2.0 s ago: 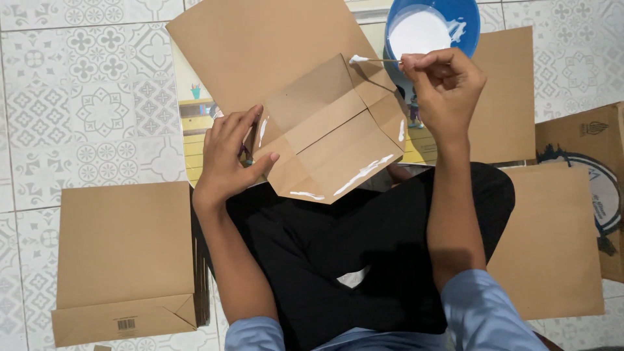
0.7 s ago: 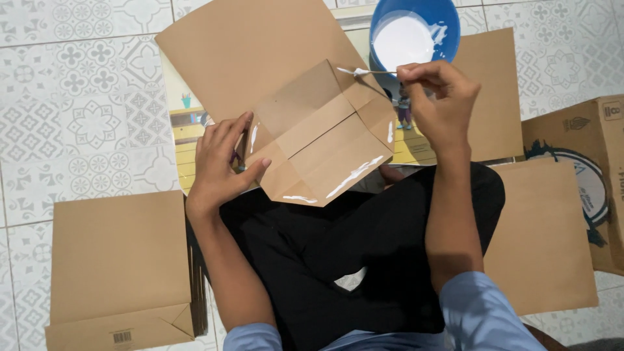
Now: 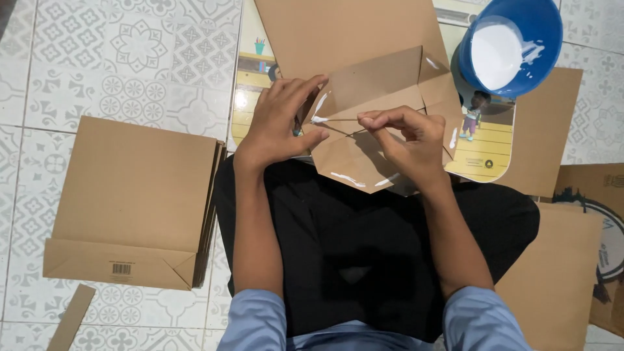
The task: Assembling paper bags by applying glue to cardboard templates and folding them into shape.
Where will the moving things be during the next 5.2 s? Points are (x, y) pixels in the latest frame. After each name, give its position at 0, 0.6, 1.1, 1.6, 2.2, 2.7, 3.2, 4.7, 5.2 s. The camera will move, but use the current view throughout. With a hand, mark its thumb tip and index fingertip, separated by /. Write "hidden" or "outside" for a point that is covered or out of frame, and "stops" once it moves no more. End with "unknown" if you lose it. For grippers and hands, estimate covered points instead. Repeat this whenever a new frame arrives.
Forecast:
brown paper bag: (356, 70) (358, 70) (357, 68) (354, 61) (345, 42) (345, 40) (345, 43) (352, 44) (352, 46)
thin wooden glue stick: (357, 119) (357, 118) (366, 106) (557, 66) (570, 59) (565, 58) (554, 62) (491, 66) (540, 77)
left hand: (328, 137)/(327, 78) (331, 140)/(328, 80) (331, 140)/(328, 78) (317, 137)/(311, 78) (298, 113)/(300, 66) (318, 116)/(300, 63) (318, 114)/(299, 63) (324, 116)/(305, 64) (325, 130)/(306, 63)
right hand: (363, 119)/(371, 127) (361, 117)/(370, 123) (372, 106)/(382, 113) (578, 67)/outside (576, 58)/(603, 54) (571, 58)/(595, 55) (571, 62)/(603, 59) (498, 73)/(521, 73) (531, 72)/(559, 70)

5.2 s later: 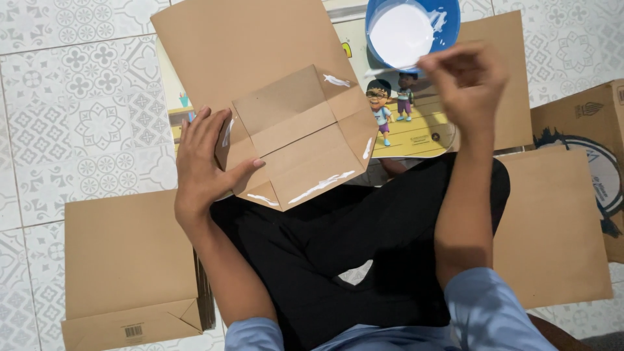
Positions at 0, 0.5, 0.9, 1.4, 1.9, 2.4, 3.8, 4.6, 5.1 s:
brown paper bag: (263, 88) (267, 82) (267, 93) (256, 89) (259, 88) (259, 89) (276, 78) (268, 81) (267, 82)
thin wooden glue stick: (434, 64) (460, 50) (461, 56) (478, 48) stops
left hand: (265, 165)/(229, 113) (262, 150)/(218, 106) (245, 158)/(234, 128) (248, 166)/(249, 150) (254, 164)/(216, 118) (253, 162)/(229, 122) (242, 157)/(258, 141) (266, 156)/(251, 132) (233, 140)/(248, 135)
right hand: (424, 63)/(443, 55) (468, 44)/(491, 41) (488, 43)/(507, 30) (267, 157)/(263, 144) (247, 160)/(239, 138) (258, 167)/(248, 142) (356, 97)/(352, 79) (306, 141)/(300, 112) (265, 181)/(254, 154)

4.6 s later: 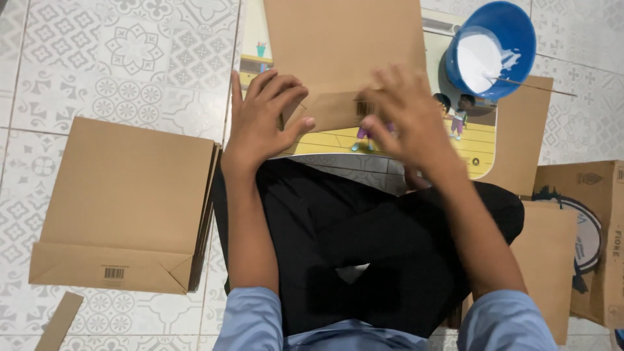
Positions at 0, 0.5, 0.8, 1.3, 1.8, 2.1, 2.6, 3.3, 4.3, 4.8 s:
left hand: (317, 123)/(306, 96) (296, 96)/(303, 98) (317, 137)/(307, 93) (323, 142)/(303, 95) (306, 117)/(301, 98) (308, 116)/(302, 98) (307, 117)/(303, 99) (363, 133)/(380, 116) (296, 110)/(306, 75) (349, 129)/(363, 105)
right hand: (363, 121)/(363, 92) (304, 148)/(298, 119) (322, 122)/(322, 90) (312, 131)/(302, 108) (360, 117)/(360, 93) (394, 121)/(396, 96) (417, 139)/(412, 116) (401, 137)/(402, 107) (324, 126)/(328, 90) (366, 134)/(374, 98)

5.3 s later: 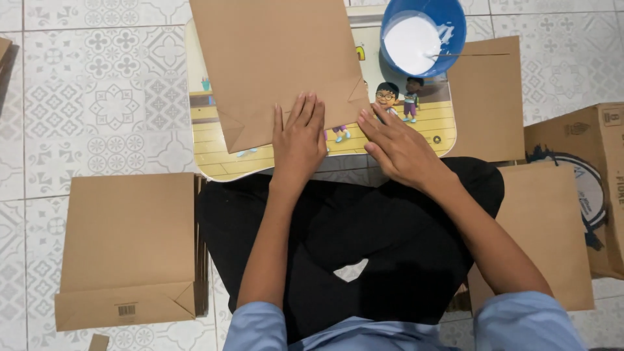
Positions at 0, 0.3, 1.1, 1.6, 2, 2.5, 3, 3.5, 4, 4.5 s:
brown paper bag: (281, 63) (277, 62) (263, 70) (264, 75) (264, 79) (264, 79) (266, 78) (264, 75) stops
left hand: (320, 128)/(322, 102) (320, 130)/(327, 106) (313, 133)/(301, 126) (315, 135)/(314, 126) (314, 135)/(313, 126) (314, 135)/(314, 127) (298, 130)/(296, 120) (258, 151)/(248, 131) (239, 150)/(240, 132) (242, 149)/(242, 134)
right hand: (366, 146)/(358, 118) (347, 133)/(339, 105) (375, 145)/(377, 140) (339, 131)/(343, 118) (321, 151)/(314, 123) (327, 156)/(320, 126) (337, 163)/(329, 133) (320, 148)/(324, 112) (259, 159)/(251, 128) (342, 139)/(341, 119)

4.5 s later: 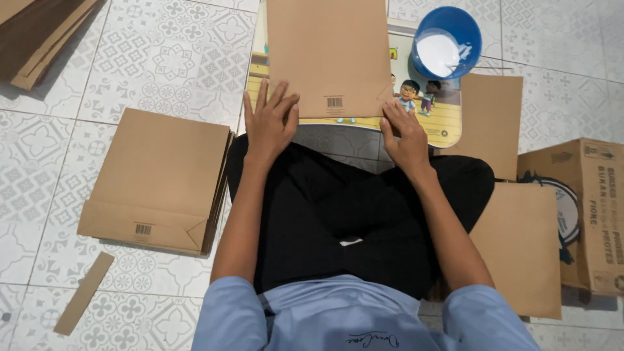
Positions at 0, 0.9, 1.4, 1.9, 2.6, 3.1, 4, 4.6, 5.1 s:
brown paper bag: (329, 49) (316, 78) (278, 85) (184, 114) (155, 134) (150, 162) (163, 145) (170, 159) (170, 159)
left hand: (296, 107)/(298, 96) (292, 146)/(258, 124) (256, 141)/(220, 122) (184, 168)/(138, 154) (151, 162)/(86, 151) unknown
right hand: (381, 119)/(384, 103) (365, 125)/(386, 103) (348, 120)/(362, 90) (269, 128)/(282, 100) (254, 119)/(269, 97) (211, 217)/(213, 174) (219, 208)/(216, 187) (427, 170)/(422, 163) (510, 186)/(533, 183)

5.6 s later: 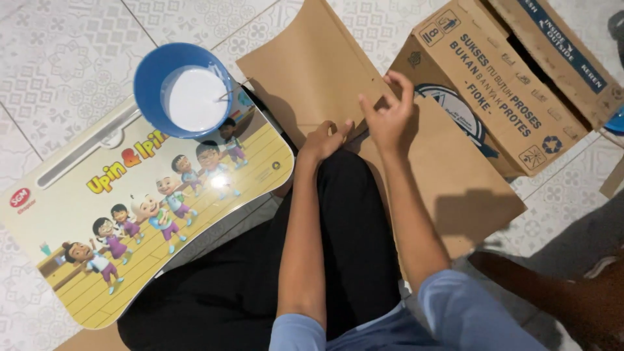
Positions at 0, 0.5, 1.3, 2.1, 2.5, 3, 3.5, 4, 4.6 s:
brown paper bag: (314, 70) (324, 53) (83, 181) (96, 179) (107, 187) (113, 182) (109, 175) (101, 181) (101, 183)
left hand: (351, 121)/(335, 127) (360, 114)/(340, 90) (106, 250)/(54, 287) (137, 265)/(130, 267) (161, 258)/(149, 269) (165, 261)/(149, 263) (187, 202)/(155, 183) (167, 194)/(148, 181) (165, 195)/(151, 183)
right hand: (361, 99)/(389, 75) (352, 97)/(351, 120) (173, 216)/(135, 200) (190, 198)/(179, 202) (189, 240)/(175, 232) (138, 226)/(117, 196) (143, 185)/(120, 186) (141, 179)/(140, 163) (184, 167)/(192, 166)

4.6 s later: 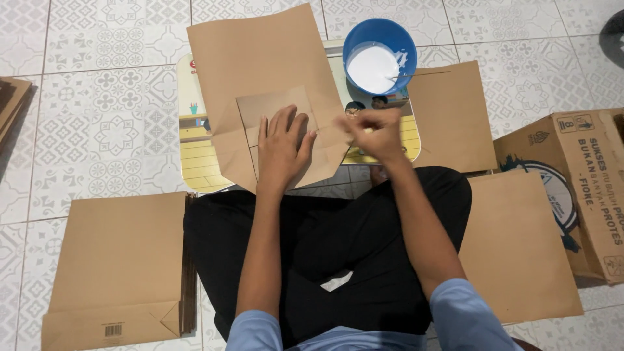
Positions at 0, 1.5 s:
right hand: (343, 125)/(349, 128) (419, 78)/(422, 75)

